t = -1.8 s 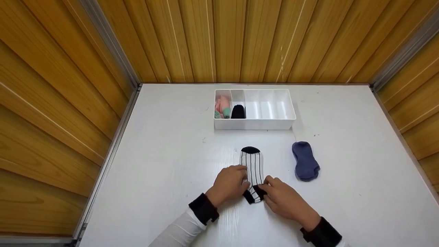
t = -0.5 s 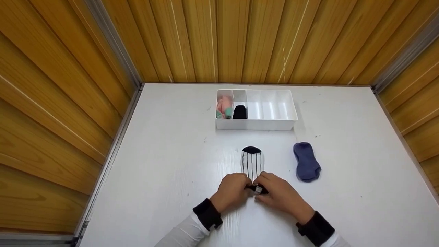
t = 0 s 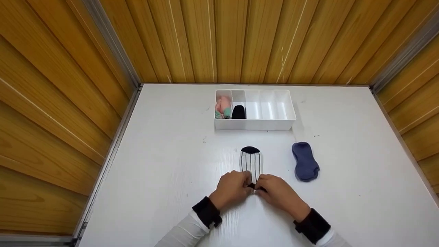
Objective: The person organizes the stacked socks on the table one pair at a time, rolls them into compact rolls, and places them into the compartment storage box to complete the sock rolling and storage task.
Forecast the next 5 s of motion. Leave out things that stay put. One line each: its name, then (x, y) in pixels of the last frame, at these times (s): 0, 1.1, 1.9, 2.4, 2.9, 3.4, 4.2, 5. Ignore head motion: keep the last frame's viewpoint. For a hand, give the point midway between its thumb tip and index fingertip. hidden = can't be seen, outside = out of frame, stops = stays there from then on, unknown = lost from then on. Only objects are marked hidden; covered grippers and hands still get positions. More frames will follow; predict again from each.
left hand: (254, 190) (256, 188) (255, 190) (253, 192) (255, 184) (250, 185) (252, 184) (249, 179)
right hand: (259, 194) (260, 195) (260, 192) (260, 190) (257, 188) (259, 187) (260, 185) (259, 182)

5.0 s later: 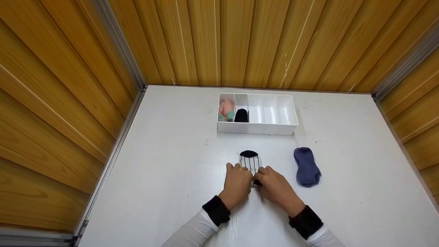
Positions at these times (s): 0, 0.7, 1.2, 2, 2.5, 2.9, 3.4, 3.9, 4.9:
left hand: (251, 183) (251, 182) (252, 179) (249, 177) (249, 176) (249, 173) stops
right hand: (261, 186) (260, 182) (261, 181) (261, 178) (259, 179) (259, 176) (260, 177) (260, 176) (258, 172)

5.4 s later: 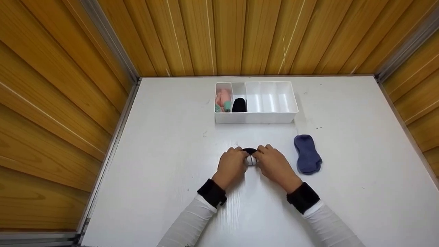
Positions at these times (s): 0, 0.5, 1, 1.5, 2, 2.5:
left hand: (250, 161) (249, 165) (253, 161) (250, 159) (250, 133) (248, 118)

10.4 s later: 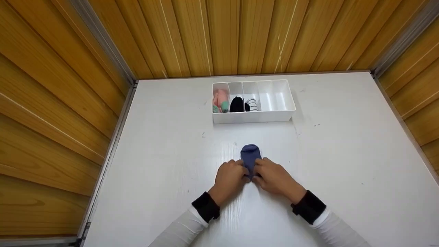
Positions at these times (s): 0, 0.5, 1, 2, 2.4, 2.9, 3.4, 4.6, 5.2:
left hand: (252, 180) (252, 176) (253, 180) (252, 176) (249, 176) (251, 174) (250, 173) (250, 168) (251, 164)
right hand: (258, 180) (257, 181) (257, 179) (258, 176) (257, 177) (259, 174) (258, 174) (259, 169) (256, 168)

